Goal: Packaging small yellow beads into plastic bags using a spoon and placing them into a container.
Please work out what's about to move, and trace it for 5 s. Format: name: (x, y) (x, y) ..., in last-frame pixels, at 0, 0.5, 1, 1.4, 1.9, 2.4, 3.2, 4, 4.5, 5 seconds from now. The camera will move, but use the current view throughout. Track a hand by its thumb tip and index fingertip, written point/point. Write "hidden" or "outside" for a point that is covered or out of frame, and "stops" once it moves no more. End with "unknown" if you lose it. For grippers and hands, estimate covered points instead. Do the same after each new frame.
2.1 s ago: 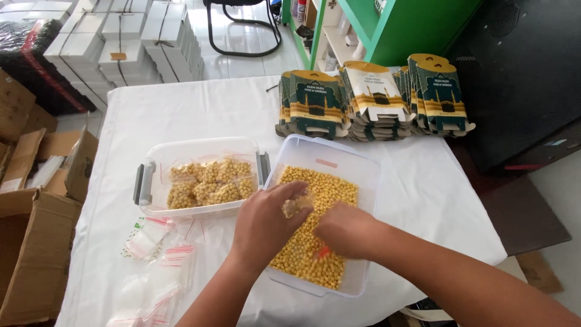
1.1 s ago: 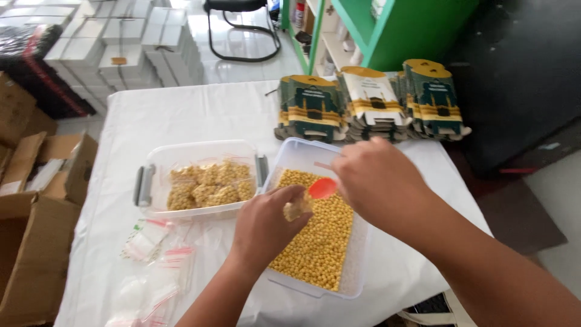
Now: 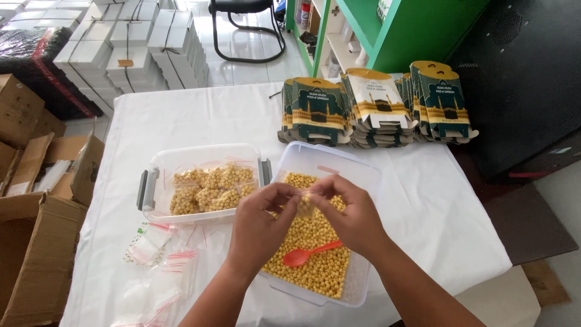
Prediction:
small clear zip bag: (304, 205) (307, 208) (305, 210) (305, 210) (257, 192) hidden hidden hidden hidden hidden
small clear zip bag: hidden hidden hidden hidden hidden hidden (127, 318) (302, 203) (303, 207) (313, 208)
left hand: (299, 200)/(301, 194) (299, 199)/(301, 200) (303, 203)/(303, 205) (298, 197)/(299, 202) (241, 172)/(245, 172) (137, 257)/(139, 250) (143, 297)/(144, 302) (307, 195)/(310, 193) (301, 197)/(306, 188) (316, 213)/(314, 214)
right hand: (309, 199)/(309, 193) (315, 195)/(314, 201) (305, 202)/(309, 209) (312, 197)/(318, 207) (299, 214)/(312, 221) (297, 227)/(311, 229) (297, 230)/(309, 233) (303, 215)/(316, 208) (308, 206)/(307, 213) (306, 213)/(319, 224)

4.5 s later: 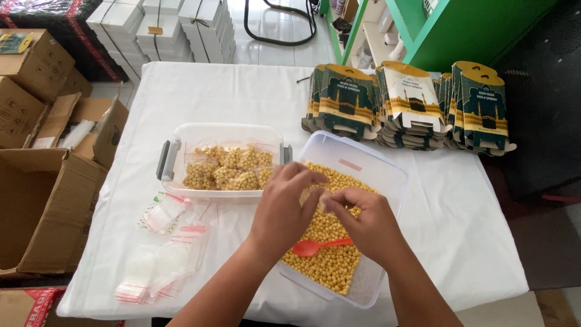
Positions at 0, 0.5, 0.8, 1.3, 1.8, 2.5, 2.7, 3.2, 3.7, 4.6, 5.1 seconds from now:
small clear zip bag: (320, 200) (329, 203) (326, 208) (328, 203) (331, 191) (328, 211) (325, 215) (327, 214) (324, 211) (313, 202) (312, 204)
left hand: (319, 189)/(325, 181) (333, 208)/(329, 209) (326, 199)/(321, 206) (327, 205)/(329, 205) (328, 201)/(322, 202) (336, 219)/(330, 202) (335, 221)/(330, 208) (326, 221)/(334, 200) (330, 223)/(330, 198) (323, 216)/(328, 187) (326, 215)/(329, 190)
right hand: (324, 200)/(322, 207) (321, 206)/(333, 219) (321, 212)/(329, 220) (321, 210)/(330, 220) (329, 199)/(335, 210) (325, 203)/(337, 215) (324, 204)/(343, 217) (323, 202)/(335, 213) (319, 205)/(331, 211) (331, 249)/(331, 250) (328, 250)/(328, 251)

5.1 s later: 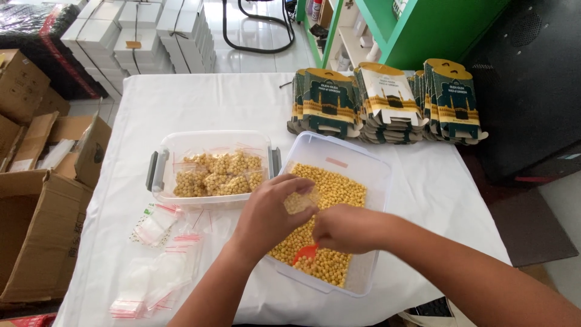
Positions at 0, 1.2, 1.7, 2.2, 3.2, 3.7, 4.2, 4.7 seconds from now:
red plastic spoon: (313, 249) (316, 255) (350, 211) (323, 198) (328, 234) (349, 186) (333, 197) (303, 238)
right hand: (320, 245)/(319, 247) (323, 248)/(329, 253) (357, 208)/(351, 212) (334, 191)/(340, 193) (337, 230)/(337, 231) (355, 180)/(358, 189) (348, 194)/(349, 199) (313, 233)/(309, 236)

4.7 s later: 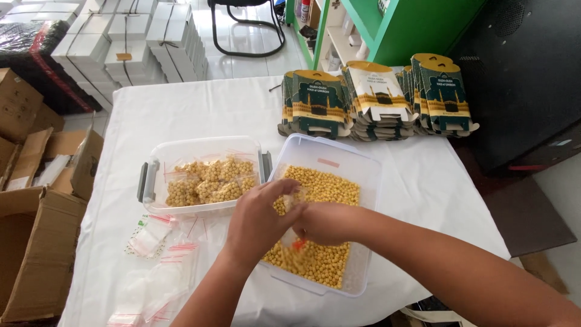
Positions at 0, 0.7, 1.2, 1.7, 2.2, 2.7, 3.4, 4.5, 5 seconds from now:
red plastic spoon: (300, 243) (343, 187) (328, 231) (299, 240) stops
small clear zip bag: (291, 202) (298, 209) (296, 206) (302, 200) (299, 195) (301, 206) (300, 198) (295, 208) (242, 174)
left hand: (302, 207)/(299, 186) (307, 216)/(303, 191) (306, 212)/(300, 193) (299, 198)/(298, 190) (294, 192)/(293, 192) (297, 200)/(296, 198) (290, 190)/(291, 189) (290, 198)/(290, 198) (229, 157)/(229, 157)
right hand: (309, 237)/(306, 241) (352, 181)/(350, 185) (342, 222)/(342, 226) (304, 199)/(307, 200) (312, 187)/(308, 191) (304, 200)/(306, 200) (312, 191)/(309, 191) (301, 197)/(306, 203) (300, 201)/(320, 214)

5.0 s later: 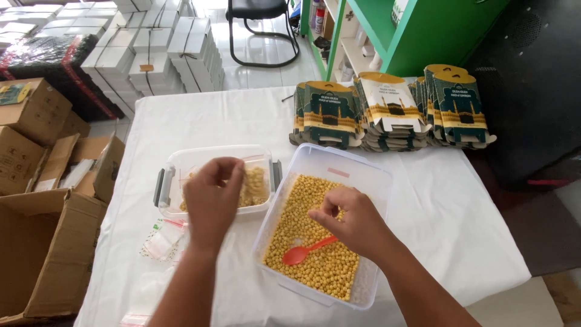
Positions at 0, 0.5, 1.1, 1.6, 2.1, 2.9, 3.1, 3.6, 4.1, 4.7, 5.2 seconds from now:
small clear zip bag: hidden hidden hidden (165, 290) (276, 225) (325, 191) (328, 192) (326, 201) (321, 190) (319, 200) (320, 196)
left hand: (241, 166)/(241, 166) (164, 275)/(165, 274) (183, 299)/(186, 297) (166, 289)/(172, 283) (275, 220)/(283, 204) (328, 204)/(324, 206) (328, 205)/(327, 205) (324, 207)/(324, 215) (311, 197)/(313, 208) (322, 205)/(327, 204) (315, 211)/(307, 222)
right hand: (310, 211)/(329, 224) (313, 223)/(334, 230) (320, 221)/(335, 227) (316, 223)/(330, 229) (306, 234)/(301, 216) (325, 204)/(329, 212) (327, 205)/(342, 213) (317, 207)/(335, 204) (322, 204)/(336, 200) (317, 203)/(320, 203) (331, 204)/(332, 206)

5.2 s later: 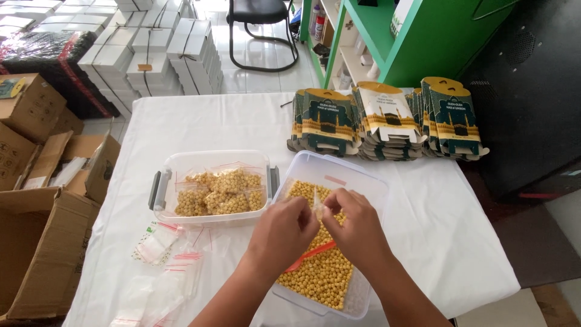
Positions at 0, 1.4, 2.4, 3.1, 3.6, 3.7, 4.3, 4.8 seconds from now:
red plastic spoon: (304, 257) (304, 256) (330, 276) (356, 194) (341, 223) (331, 253) (352, 226) (347, 197)
small clear zip bag: (317, 203) (306, 199) (305, 204) (311, 217) (309, 209) (309, 208) (310, 217) (313, 218)
left hand: (311, 217)/(303, 228) (317, 207)/(316, 183) (317, 211)/(318, 187) (322, 223)/(321, 205) (320, 215)/(317, 198) (321, 213)/(317, 197) (323, 222)/(319, 208) (324, 228)/(316, 210)
right hand: (327, 211)/(328, 213) (316, 247)/(312, 250) (336, 258)/(338, 265) (367, 187)/(367, 192) (354, 210)/(356, 216) (337, 240)/(340, 244) (360, 219)/(355, 220) (356, 189)/(365, 198)

